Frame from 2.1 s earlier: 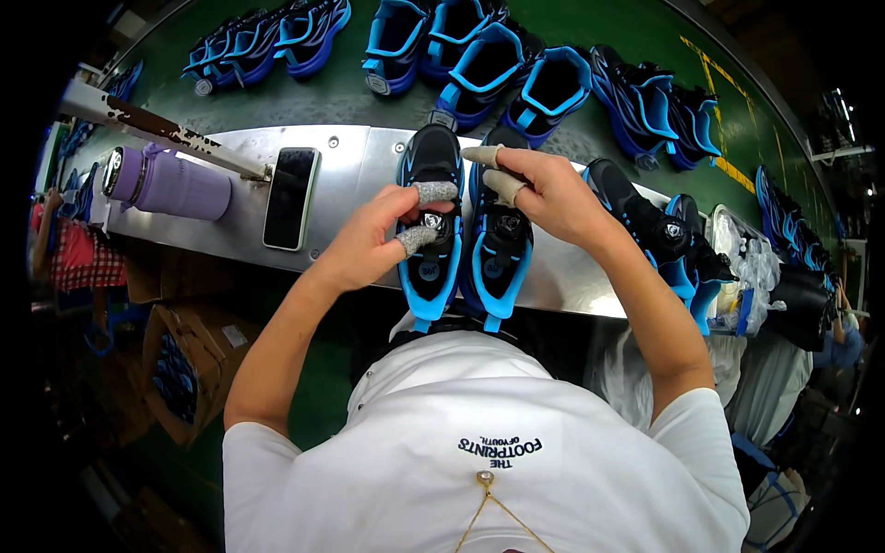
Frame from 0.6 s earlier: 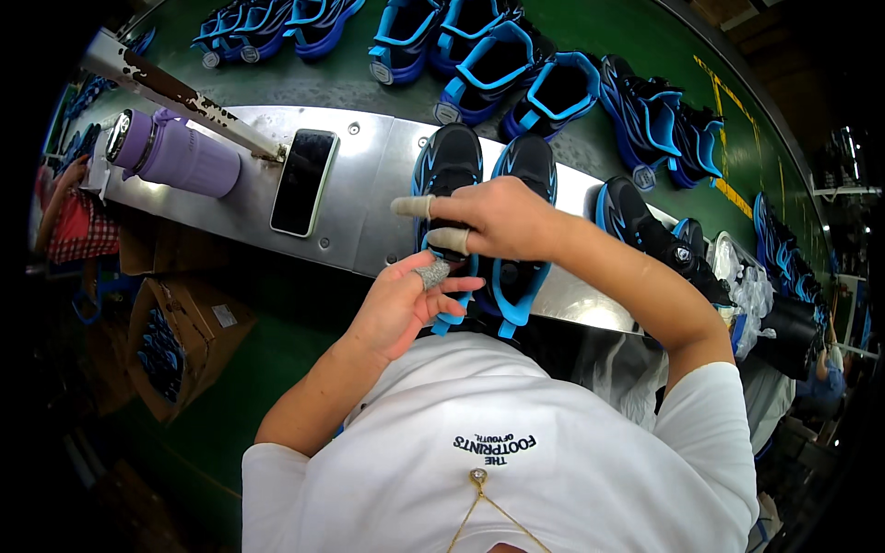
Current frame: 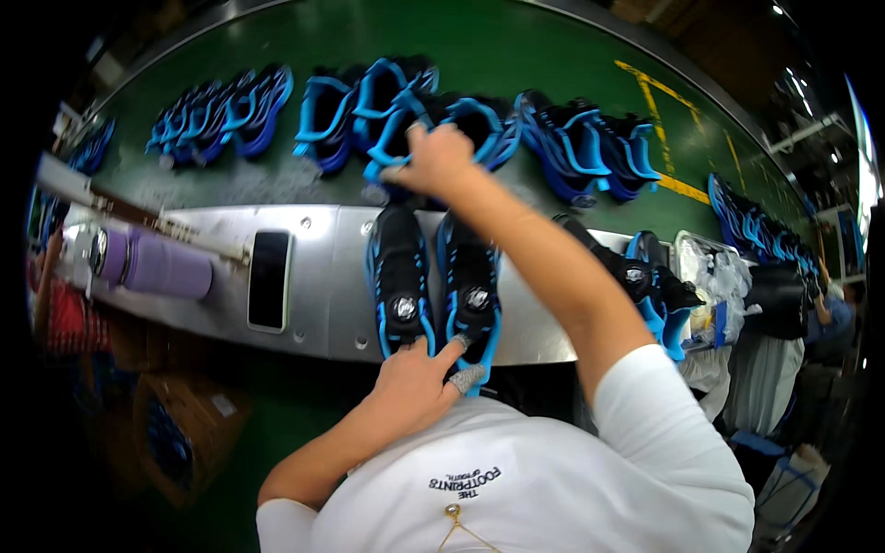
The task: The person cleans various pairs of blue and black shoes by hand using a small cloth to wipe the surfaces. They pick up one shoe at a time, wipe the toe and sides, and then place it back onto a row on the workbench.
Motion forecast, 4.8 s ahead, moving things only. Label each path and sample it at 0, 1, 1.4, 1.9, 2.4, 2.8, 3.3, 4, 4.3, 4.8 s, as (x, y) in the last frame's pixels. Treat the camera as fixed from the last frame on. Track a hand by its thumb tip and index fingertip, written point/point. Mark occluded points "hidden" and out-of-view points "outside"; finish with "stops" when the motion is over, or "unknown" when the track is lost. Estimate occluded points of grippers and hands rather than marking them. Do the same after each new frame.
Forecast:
black and blue sneaker: (401, 283) (454, 116) stops
black and blue sneaker: (472, 288) (498, 94) stops
black and blue sneaker: (326, 118) (322, 105) (309, 118) (411, 282) (402, 303) (402, 302) (411, 307) (429, 302) stops
black and blue sneaker: (387, 91) (387, 91) (374, 93) (480, 273) (477, 304) (482, 294) (488, 298) (496, 298) (503, 297) (505, 298)
black and blue sneaker: (401, 142) (588, 119) stops
black and blue sneaker: (480, 134) (630, 157) stops
left hand: (474, 375)/(459, 340) (349, 124)/(337, 108) (304, 162)/(296, 147) (427, 370)/(419, 353) (392, 306)/(401, 279) (378, 329)/(400, 307) (401, 294)/(396, 287) (430, 324)/(435, 300) (432, 325)/(432, 303) (432, 323)/(427, 299)
right hand: (384, 174)/(418, 135) (495, 109)/(488, 97) (349, 141)/(346, 114) (477, 376)/(469, 355) (460, 287)/(456, 261) (466, 316)/(452, 291) (460, 305)/(446, 281) (479, 310)/(463, 290) (487, 310)/(469, 294) (485, 310)/(455, 279)

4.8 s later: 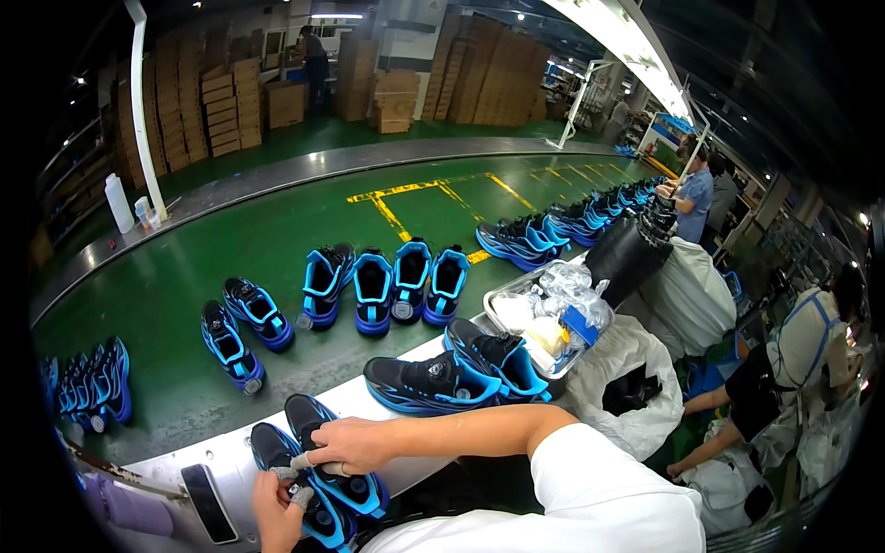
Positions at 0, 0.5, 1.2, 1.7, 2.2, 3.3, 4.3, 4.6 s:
black and blue sneaker: (295, 484) (299, 481) (295, 493) (274, 486) (274, 486) (277, 493) (276, 497) (269, 499)
black and blue sneaker: (335, 455) (338, 449) (334, 460) (316, 462) (317, 463) (319, 465) (313, 469) (307, 470)
left hand: (308, 497)/(291, 482) (313, 496)/(296, 476) (304, 502)/(293, 479) (334, 514)/(340, 499) (345, 489)/(347, 472) (298, 494)/(274, 470) (297, 509)/(284, 487) (295, 533)/(307, 529)
right hand: (335, 470)/(298, 459) (328, 465)/(291, 445) (312, 477)/(294, 451) (315, 465)/(279, 446) (320, 476)/(285, 473) (317, 419)/(298, 394) (292, 442)/(272, 430) (295, 499)/(245, 490)

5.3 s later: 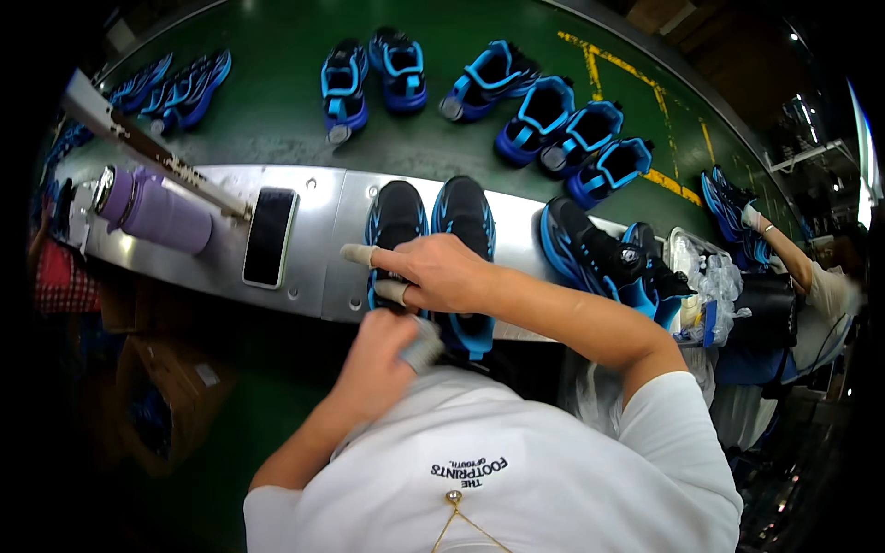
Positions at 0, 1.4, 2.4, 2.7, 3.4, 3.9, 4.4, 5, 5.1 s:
black and blue sneaker: (397, 256) (420, 58) (431, 107) stops
black and blue sneaker: (465, 263) (466, 39) (495, 78) stops
black and blue sneaker: (488, 80) (488, 80) (450, 251) (449, 256) (448, 268) stops
black and blue sneaker: (535, 119) (591, 113) (513, 278) (516, 280) (515, 296) (510, 293) (522, 296) stops
left hand: (417, 354)/(426, 321) (457, 88)/(462, 62) (421, 252)/(445, 225) (432, 259)/(433, 226) (434, 269)/(439, 253) (431, 272)/(435, 233) (431, 262)/(436, 232) (444, 275)/(448, 234) (441, 273)/(446, 232)
right hand: (388, 292)/(349, 248) (544, 139)/(557, 113) (510, 288)/(509, 240) (502, 276)/(502, 249) (505, 306)/(489, 284) (507, 304)/(493, 274) (505, 302)/(477, 261) (502, 297)/(480, 251) (504, 296)/(482, 250)

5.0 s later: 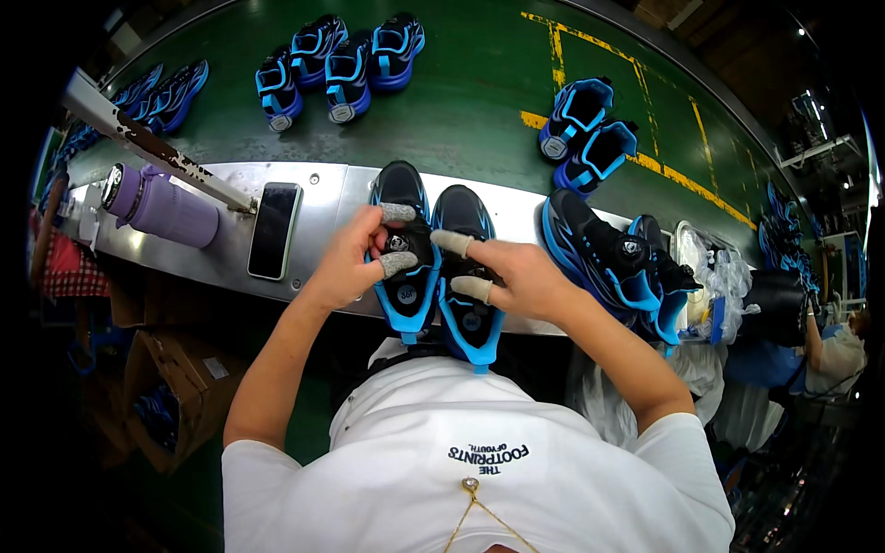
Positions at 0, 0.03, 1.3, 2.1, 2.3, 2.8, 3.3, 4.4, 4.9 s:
left hand: (408, 262)/(413, 221) (406, 260)/(411, 219) (411, 260)/(417, 220) (412, 260)/(418, 218) (406, 257)/(413, 219) (468, 339)/(484, 325) (478, 319)/(494, 306) (470, 282)/(453, 268) (478, 292)/(463, 271)
right hand: (467, 283)/(439, 235) (468, 282)/(441, 234) (470, 284)/(441, 240) (467, 288)/(437, 240) (467, 292)/(428, 246) (471, 292)/(416, 252) (471, 292)/(426, 258) (465, 312)/(471, 238) (471, 304)/(473, 242)

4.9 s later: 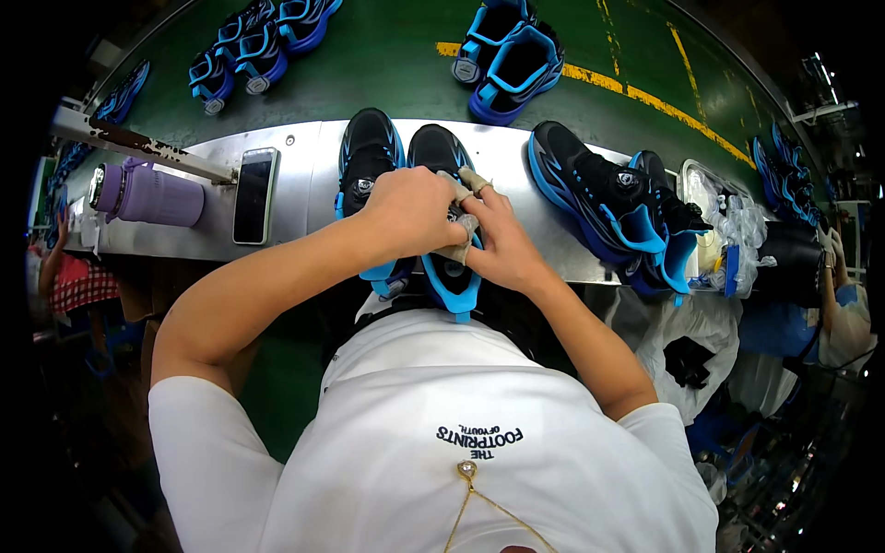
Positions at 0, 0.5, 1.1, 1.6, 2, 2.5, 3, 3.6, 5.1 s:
left hand: (451, 236)/(436, 215) (426, 247)/(440, 207) (420, 255)/(424, 242) (388, 207)/(383, 164) (389, 211)/(384, 168) (335, 237)/(347, 226) (352, 241)/(376, 230) (363, 197)/(347, 193) (370, 230)/(384, 192)
right hand: (449, 251)/(445, 184) (453, 252)/(454, 184) (448, 215)/(438, 178) (463, 187)/(451, 167) (465, 189)/(449, 173) (382, 199)/(357, 172) (365, 214)/(353, 188) (374, 231)/(362, 158) (393, 236)/(377, 180)

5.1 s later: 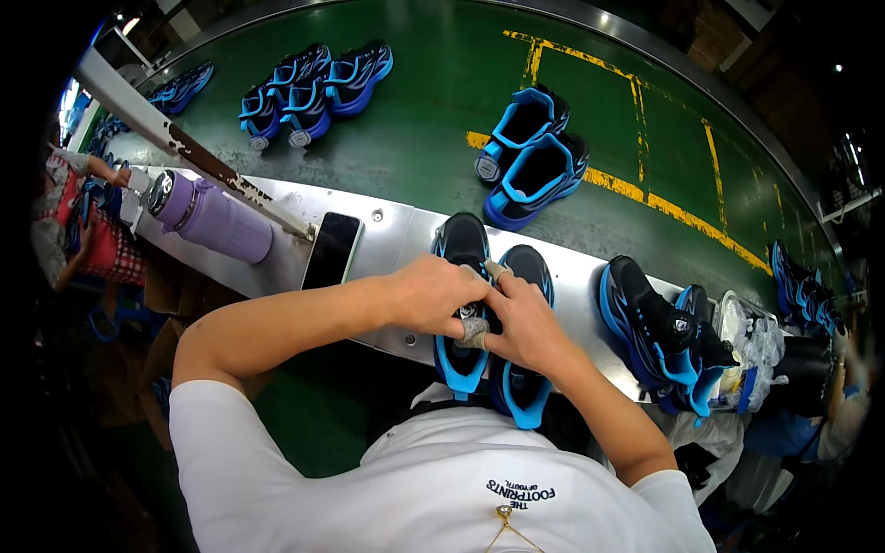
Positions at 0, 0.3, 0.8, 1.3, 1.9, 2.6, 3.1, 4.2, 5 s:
black and blue sneaker: (463, 301) (461, 297) (460, 298) (461, 302) (353, 135) (355, 103) stops
black and blue sneaker: (524, 336) (524, 336) (524, 336) (523, 333) (409, 179) (393, 129) stops
black and blue sneaker: (521, 127) (521, 127) (521, 127) (521, 127) (521, 127) (521, 127) (494, 109) (484, 291) (494, 307)
black and blue sneaker: (536, 180) (536, 180) (536, 180) (536, 180) (536, 180) (536, 180) (505, 163) (534, 333) (552, 332)
left hand: (459, 329)/(478, 295) (454, 322)/(465, 285) (442, 356)/(444, 346) (501, 395)/(507, 381) (402, 150)/(381, 153) (517, 288)/(584, 309) (463, 150)/(476, 116) (485, 306)/(510, 281) (513, 329)/(523, 315)
right hand: (479, 338)/(474, 282) (471, 331)/(471, 267) (457, 307)/(449, 285) (491, 261)/(476, 247) (559, 274)/(546, 263) (538, 264)/(477, 286) (478, 213)/(480, 172) (549, 339)/(544, 300) (566, 340)/(563, 295)

